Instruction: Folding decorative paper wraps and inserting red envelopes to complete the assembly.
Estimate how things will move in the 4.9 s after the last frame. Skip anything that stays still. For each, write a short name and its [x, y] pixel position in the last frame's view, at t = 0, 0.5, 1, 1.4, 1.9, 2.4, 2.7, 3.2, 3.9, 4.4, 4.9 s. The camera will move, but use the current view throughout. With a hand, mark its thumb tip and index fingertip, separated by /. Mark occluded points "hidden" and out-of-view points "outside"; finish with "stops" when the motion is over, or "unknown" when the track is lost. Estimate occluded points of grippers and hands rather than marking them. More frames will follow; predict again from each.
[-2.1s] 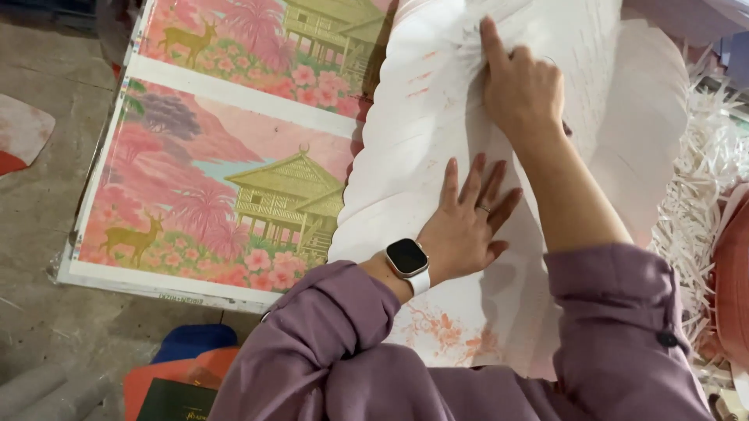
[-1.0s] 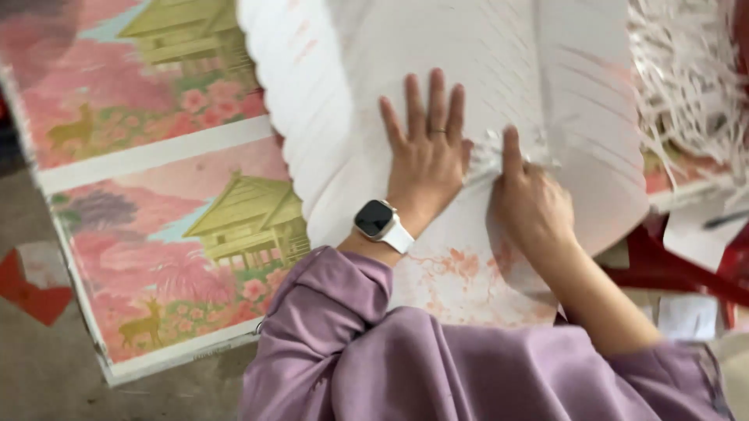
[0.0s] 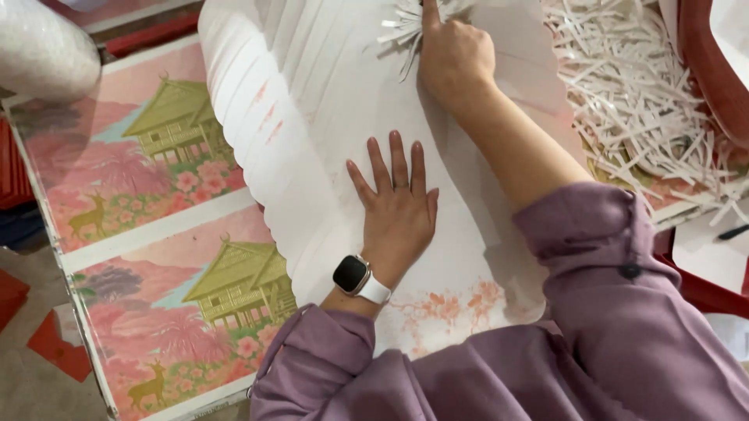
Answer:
red envelope with floral lining: [445, 251] [445, 251] [445, 251] [445, 251] [441, 258] [435, 260] [445, 286] [439, 276] [447, 277] [438, 281] [452, 271]
left hand: [435, 190]/[418, 143] [437, 190]/[418, 145] [405, 191]/[418, 167] [328, 181]/[306, 172] [392, 275]/[390, 258] [378, 263]/[374, 256] [387, 275]/[384, 272] [366, 273]/[371, 276] [366, 274]/[382, 275] [369, 331]/[369, 300] [383, 309]/[373, 292]

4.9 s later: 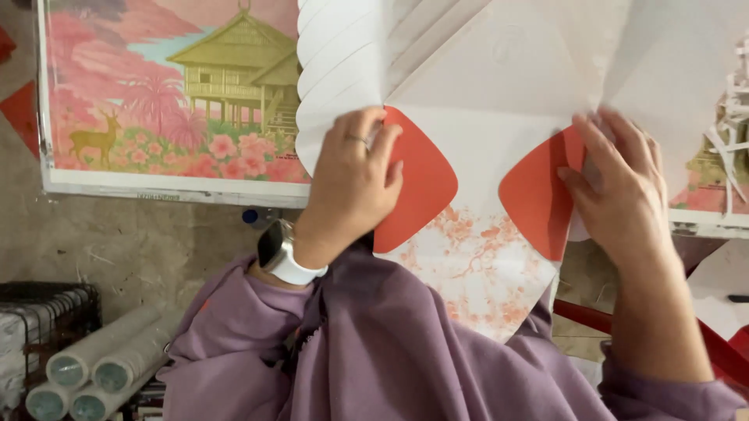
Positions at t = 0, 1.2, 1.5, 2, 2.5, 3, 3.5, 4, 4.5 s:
red envelope with floral lining: [477, 175] [467, 177] [359, 72] outside stops
red envelope with floral lining: hidden hidden [432, 184] [432, 184] [481, 146] [478, 148] [471, 141] [450, 158] [450, 165]
left hand: [394, 159]/[395, 127] [375, 240]/[370, 197] [205, 137]/[190, 104] [366, 113]/[374, 72] [359, 107]/[364, 97] [358, 104]/[359, 95] [358, 103]/[368, 101] [301, 118]/[303, 111] [373, 162]/[369, 122]
right hand: [567, 169]/[578, 130] [533, 190]/[544, 164] [576, 151]/[611, 114] [505, 166]/[497, 137] [586, 119]/[580, 106] [584, 122]/[577, 109] [661, 157]/[660, 141] [559, 153]/[554, 130] [552, 156]/[542, 139]

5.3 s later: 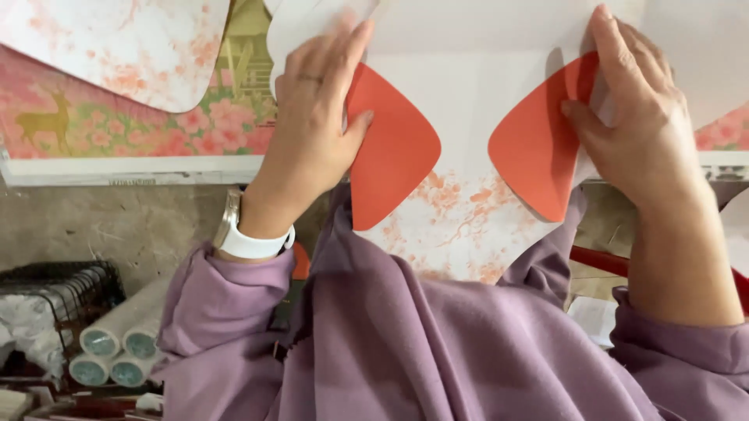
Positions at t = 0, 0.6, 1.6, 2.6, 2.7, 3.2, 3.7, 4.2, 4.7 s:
red envelope with floral lining: [465, 134] [452, 148] [145, 32] stops
red envelope with floral lining: hidden [506, 9] [506, 9] [484, 130] [489, 122] [488, 118] [478, 122] [481, 125] [498, 118]
left hand: [363, 108]/[366, 33] [391, 95]/[432, 69] outside [370, 67]/[365, 66] [366, 66]/[368, 66] [304, 103]/[325, 88] [380, 119]/[373, 70] [371, 97]/[376, 17] [393, 93]/[441, 52]
right hand: [577, 103]/[607, 12] [534, 142]/[513, 123] [542, 86]/[537, 47] [647, 76]/[645, 63] [717, 92]/[728, 74] [602, 110]/[611, 69] [593, 98]/[595, 76] [586, 95]/[625, 2] [602, 87]/[573, 54]

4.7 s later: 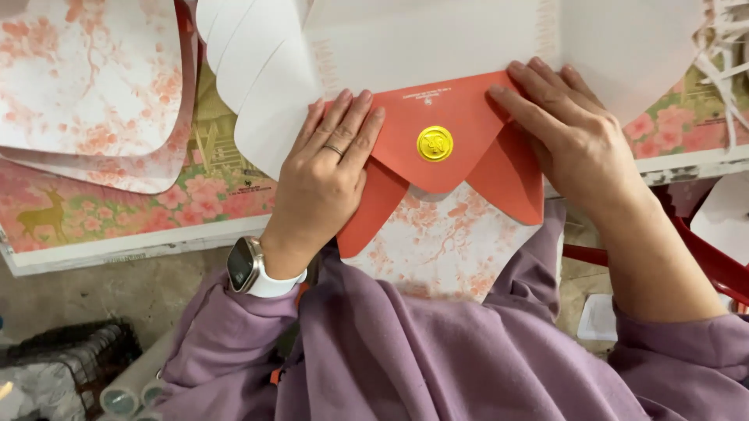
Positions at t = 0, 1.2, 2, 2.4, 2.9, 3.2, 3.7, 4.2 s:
red envelope with floral lining: [439, 158] [8, 70] [35, 53] stops
red envelope with floral lining: [433, 41] [433, 41] [430, 157] [432, 155] [422, 160] [417, 156] [423, 162] [437, 156]
left hand: [351, 142]/[383, 106] outside [305, 135]/[306, 103] [318, 122]/[320, 110] [291, 140]/[281, 118] [323, 180]/[310, 128] [328, 154]/[324, 135] [335, 135]/[333, 74]
right hand: [534, 114]/[500, 91] [463, 110]/[474, 48] [556, 75]/[556, 66] [545, 103]/[537, 79] [540, 129]/[541, 92] [536, 126]/[532, 97] [527, 118]/[528, 87] [527, 123]/[527, 70]

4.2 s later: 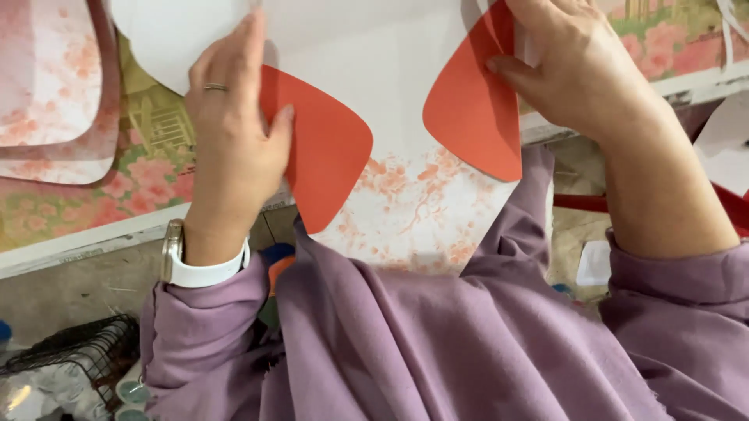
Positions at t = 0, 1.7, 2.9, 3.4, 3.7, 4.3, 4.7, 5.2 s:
red envelope with floral lining: [398, 111] hidden outside stops
red envelope with floral lining: hidden [379, 8] [392, 112] [381, 109] [386, 106] [389, 104] stops
right hand: [501, 62]/outside [428, 28]/outside [592, 12]/outside [519, 55]/[505, 14] [511, 53]/[497, 33] [498, 58]/[503, 28] [490, 59]/[513, 54] [489, 65]/outside

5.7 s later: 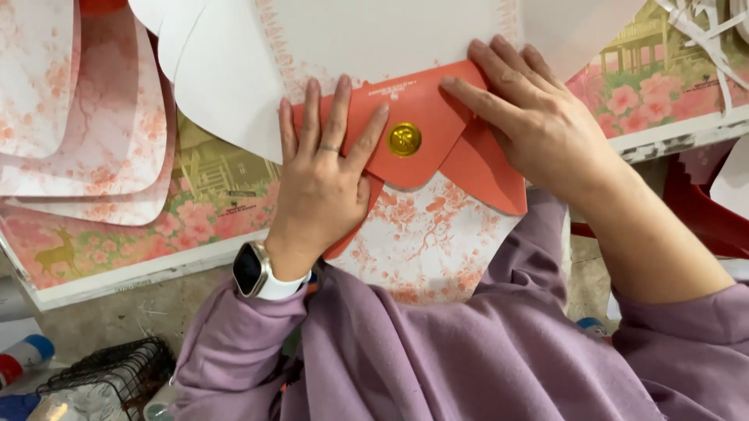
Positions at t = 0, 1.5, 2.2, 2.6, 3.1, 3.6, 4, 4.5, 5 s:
red envelope with floral lining: [410, 152] outside outside outside hidden hidden hidden hidden hidden
red envelope with floral lining: [392, 35] [397, 96] [396, 164] [397, 155] [386, 164] [400, 161] [400, 158] [406, 154] [404, 161]
right hand: [498, 105]/[452, 81] [487, 214]/[466, 209] [506, 65]/[500, 49] [525, 85]/[521, 65] [500, 106]/[487, 81] [495, 106]/[479, 95] [488, 106]/[486, 83] [487, 105]/[478, 20] [468, 151]/[439, 130]

